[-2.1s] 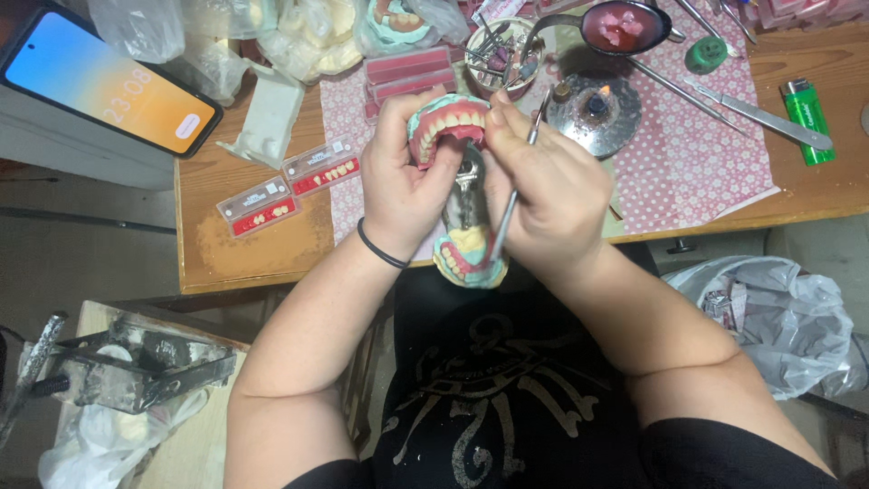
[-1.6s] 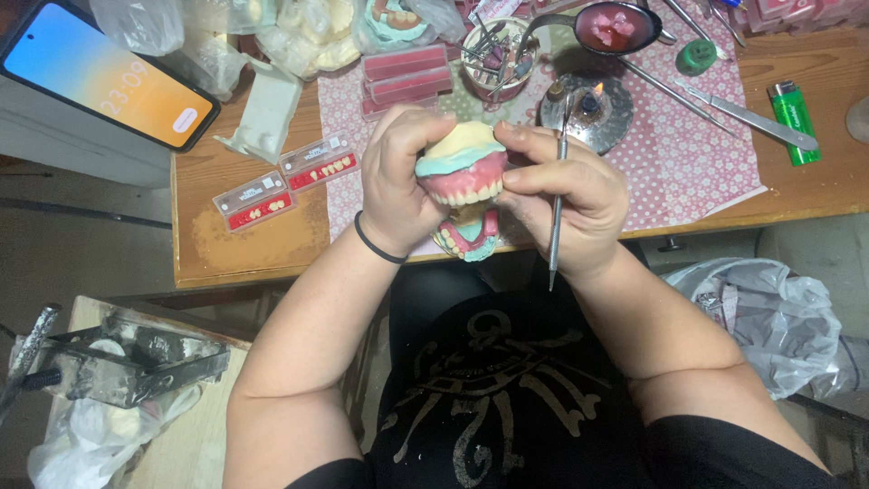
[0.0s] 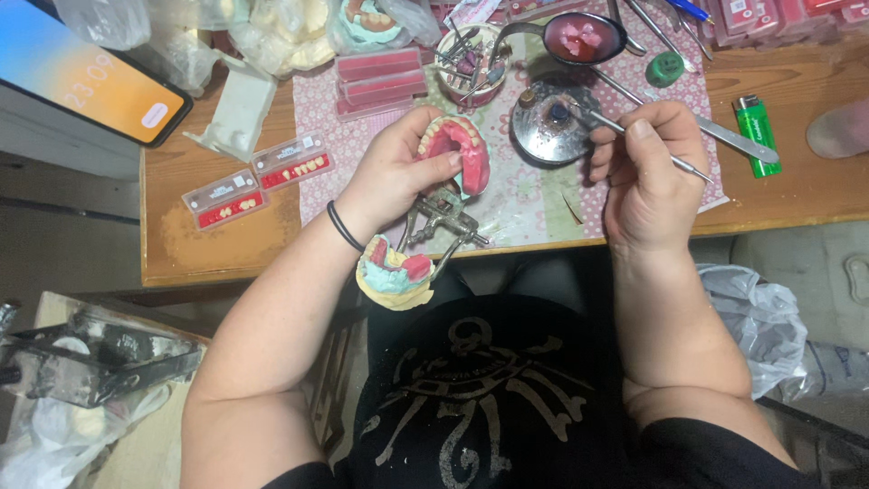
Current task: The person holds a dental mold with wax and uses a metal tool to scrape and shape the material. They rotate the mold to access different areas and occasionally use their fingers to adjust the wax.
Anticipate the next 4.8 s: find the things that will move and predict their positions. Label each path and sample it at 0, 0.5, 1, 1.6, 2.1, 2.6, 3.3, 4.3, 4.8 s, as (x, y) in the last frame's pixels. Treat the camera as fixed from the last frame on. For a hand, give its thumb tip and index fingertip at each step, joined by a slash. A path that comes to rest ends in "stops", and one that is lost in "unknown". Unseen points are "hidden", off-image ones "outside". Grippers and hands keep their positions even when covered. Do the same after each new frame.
dental mold with pink wax on a metal articulator: (432, 206) (433, 204) (427, 210) (445, 226) (438, 227) stops
metal wax carving tool: (638, 140) (624, 133) (635, 130) (643, 127) (637, 126) (636, 129) (568, 171) (595, 164) (683, 74)
left hand: (462, 160)/(460, 130) (465, 152)/(457, 138) (456, 154)/(450, 133) (481, 164)/(478, 141) (483, 179)/(487, 166) (478, 181)/(483, 169) stops
right hand: (633, 123)/(631, 126) (607, 129)/(608, 118) (654, 114)/(621, 121) (668, 114)/(639, 119) (663, 114)/(639, 121) (658, 113)/(639, 121) (600, 167)/(564, 165) (638, 146)/(587, 145) (704, 55)/(677, 62)

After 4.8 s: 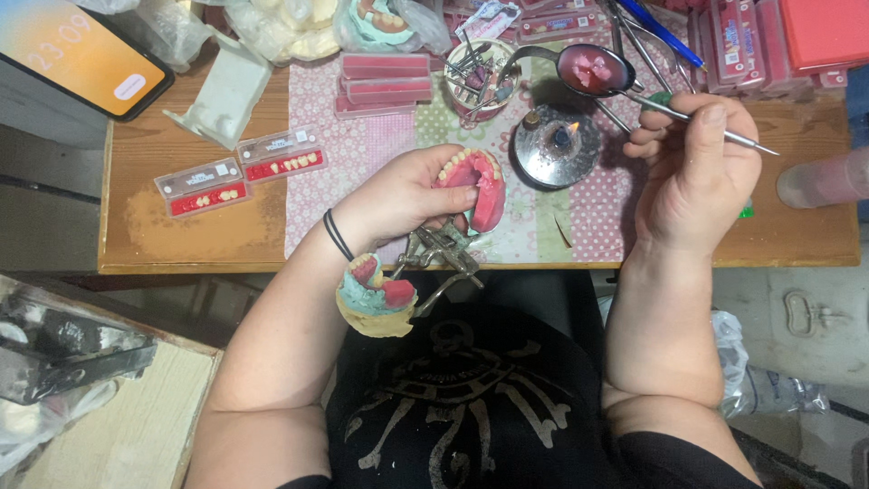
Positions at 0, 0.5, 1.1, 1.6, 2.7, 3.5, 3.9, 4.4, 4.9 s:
dental mold with pink wax on a metal articulator: (432, 238) (431, 236) (429, 236) (428, 235) (430, 235) (141, 276) (141, 279) stops
metal wax carving tool: (695, 122) (624, 174) (583, 206) (580, 210) (729, 135) (659, 166) (634, 177) stops
left hand: (477, 197)/(480, 183) (480, 193)/(481, 179) (481, 194)/(479, 180) (479, 192)/(480, 178) (474, 192)/(478, 177) (101, 206)/(107, 210) (104, 220)/(109, 216) (101, 225)/(119, 214) (106, 226)/(123, 218)
right hand: (713, 105)/(683, 107) (654, 163)/(616, 166) (591, 218)/(563, 205) (589, 220)/(559, 210) (727, 129)/(703, 128) (518, 189)/(524, 202) (248, 190)/(246, 182) (205, 182)/(221, 182) (194, 194)/(187, 200)

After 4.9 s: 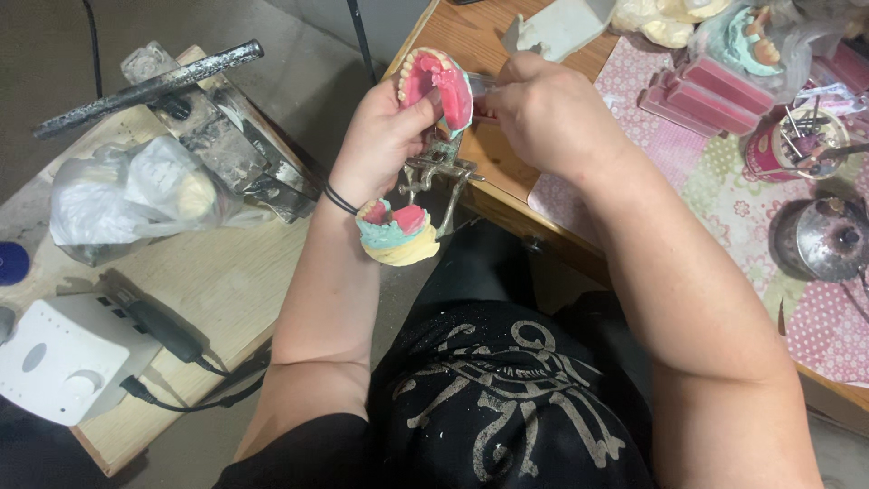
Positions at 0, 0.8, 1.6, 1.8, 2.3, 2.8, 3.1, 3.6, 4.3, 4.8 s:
dental mold with pink wax on a metal articulator: (421, 159) (426, 156) (712, 185) (748, 186) (758, 197) (762, 202) (765, 205) (759, 192) (751, 194) (751, 197)
left hand: (445, 94)/(449, 94) (455, 92)/(455, 84) (733, 123)/(713, 91) (772, 131)/(747, 95) (780, 166)/(755, 122) (791, 184)/(762, 130) (794, 193)/(762, 134) (789, 159)/(751, 117) (775, 165)/(750, 122) (768, 171)/(751, 123)
right hand: (497, 106)/(482, 108) (516, 100)/(512, 95) (828, 190)/(862, 184) (852, 184)/outside (847, 174)/outside (808, 196)/(849, 171) (809, 203)/(842, 170) (799, 169)/(854, 127) (849, 165)/(858, 158) (860, 171)/(868, 165)

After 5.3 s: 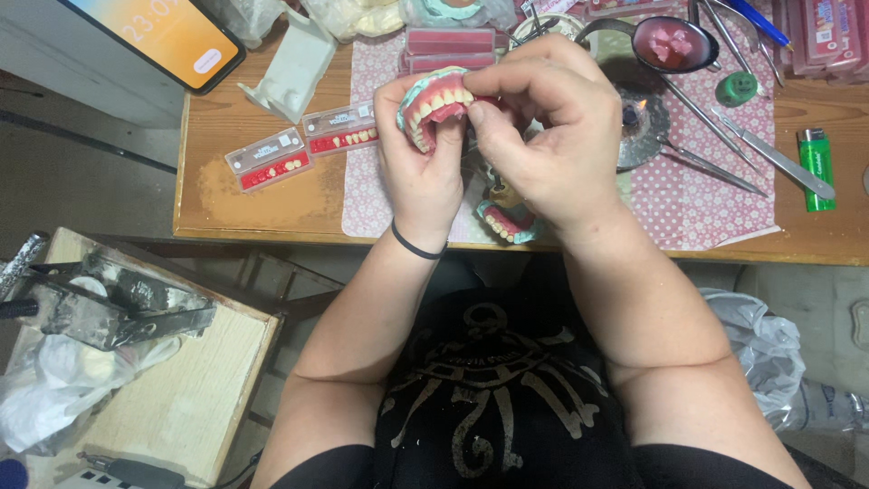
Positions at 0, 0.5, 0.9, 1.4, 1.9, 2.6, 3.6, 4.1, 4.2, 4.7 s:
dental mold with pink wax on a metal articulator: (467, 147) (467, 147) (470, 147) (469, 144) (491, 162) (503, 189) (491, 170) (483, 161) stops
left hand: (457, 109)/(426, 88) (458, 110)/(426, 88) (460, 111)/(425, 86) (443, 98)/(415, 73) (504, 137)/(478, 69) (486, 193)/(503, 134) (485, 187)/(461, 87) (491, 127)/(466, 87) (491, 124)/(465, 87) (490, 119)/(464, 84)
right hand: (475, 102)/(468, 82) (477, 100)/(474, 91) (481, 98)/(476, 93) (529, 216)/(558, 93) (510, 260)/(575, 128) (510, 267)/(540, 143) (511, 261)/(542, 133) (516, 125)/(511, 119) (513, 122)/(512, 120) (523, 119)/(525, 133)

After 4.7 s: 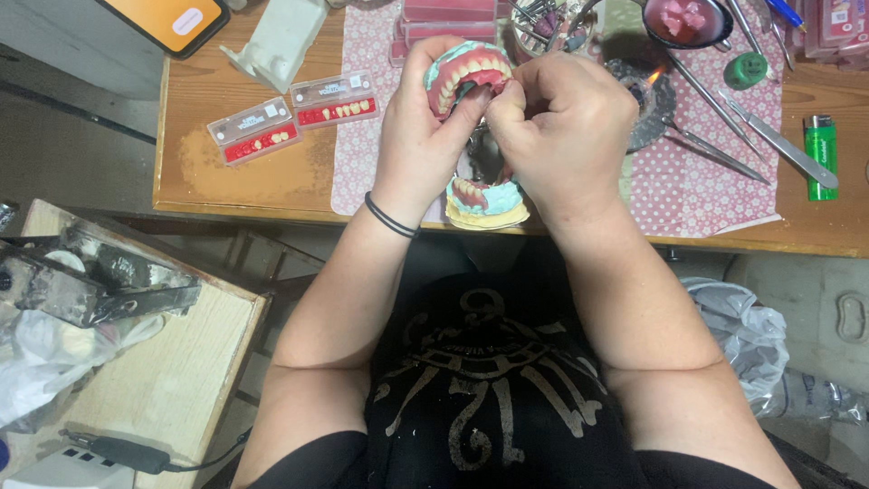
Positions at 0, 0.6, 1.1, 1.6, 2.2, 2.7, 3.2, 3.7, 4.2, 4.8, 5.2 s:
dental mold with pink wax on a metal articulator: (478, 133) (475, 134) (478, 134) (475, 133) (472, 138) (470, 141) (467, 145) (472, 149) (476, 166) (482, 160) (476, 158)
left hand: (487, 89)/(461, 49) (485, 96)/(458, 56) (481, 98)/(455, 49) (476, 99)/(459, 48) (482, 107)/(459, 58) (413, 101)/(465, 59) (421, 105)/(473, 78) (431, 127)/(474, 93) (451, 272)/(481, 97) (503, 220)/(486, 108) (500, 216)/(483, 100)
right hand: (523, 89)/(524, 104) (523, 89)/(513, 96) (656, 114)/(632, 97) (743, 9)/(731, 13) outside (584, 224)/(623, 101) (486, 231)/(525, 79) (484, 221)/(511, 90) (480, 236)/(527, 111) (486, 227)/(537, 134) (486, 222)/(520, 149)

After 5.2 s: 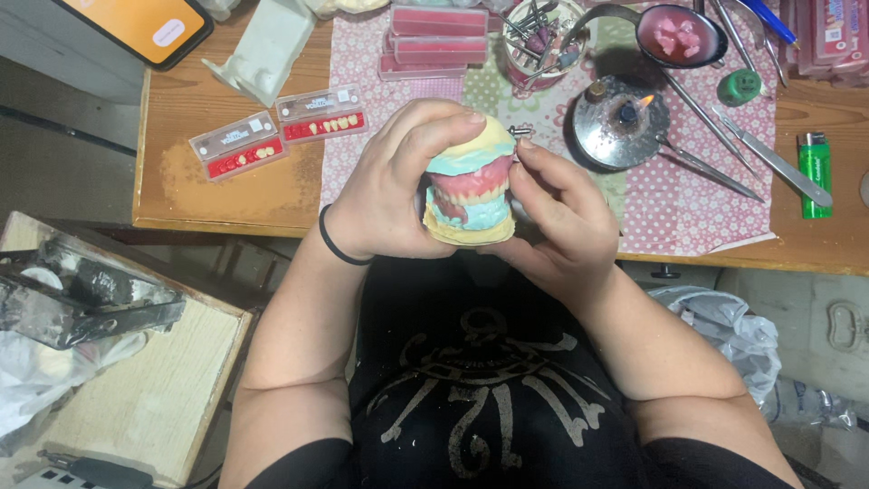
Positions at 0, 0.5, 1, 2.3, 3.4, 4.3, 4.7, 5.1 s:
dental mold with pink wax on a metal articulator: (470, 179) (467, 179) (473, 183) (473, 192) stops
left hand: (495, 238)/(477, 123) (495, 236)/(474, 124) (481, 274)/(478, 127) (465, 167)/(497, 134) (455, 171)/(494, 133) stops
right hand: (480, 243)/(515, 170) (476, 232)/(508, 173) (485, 244)/(525, 189) (498, 190)/(512, 187) stops

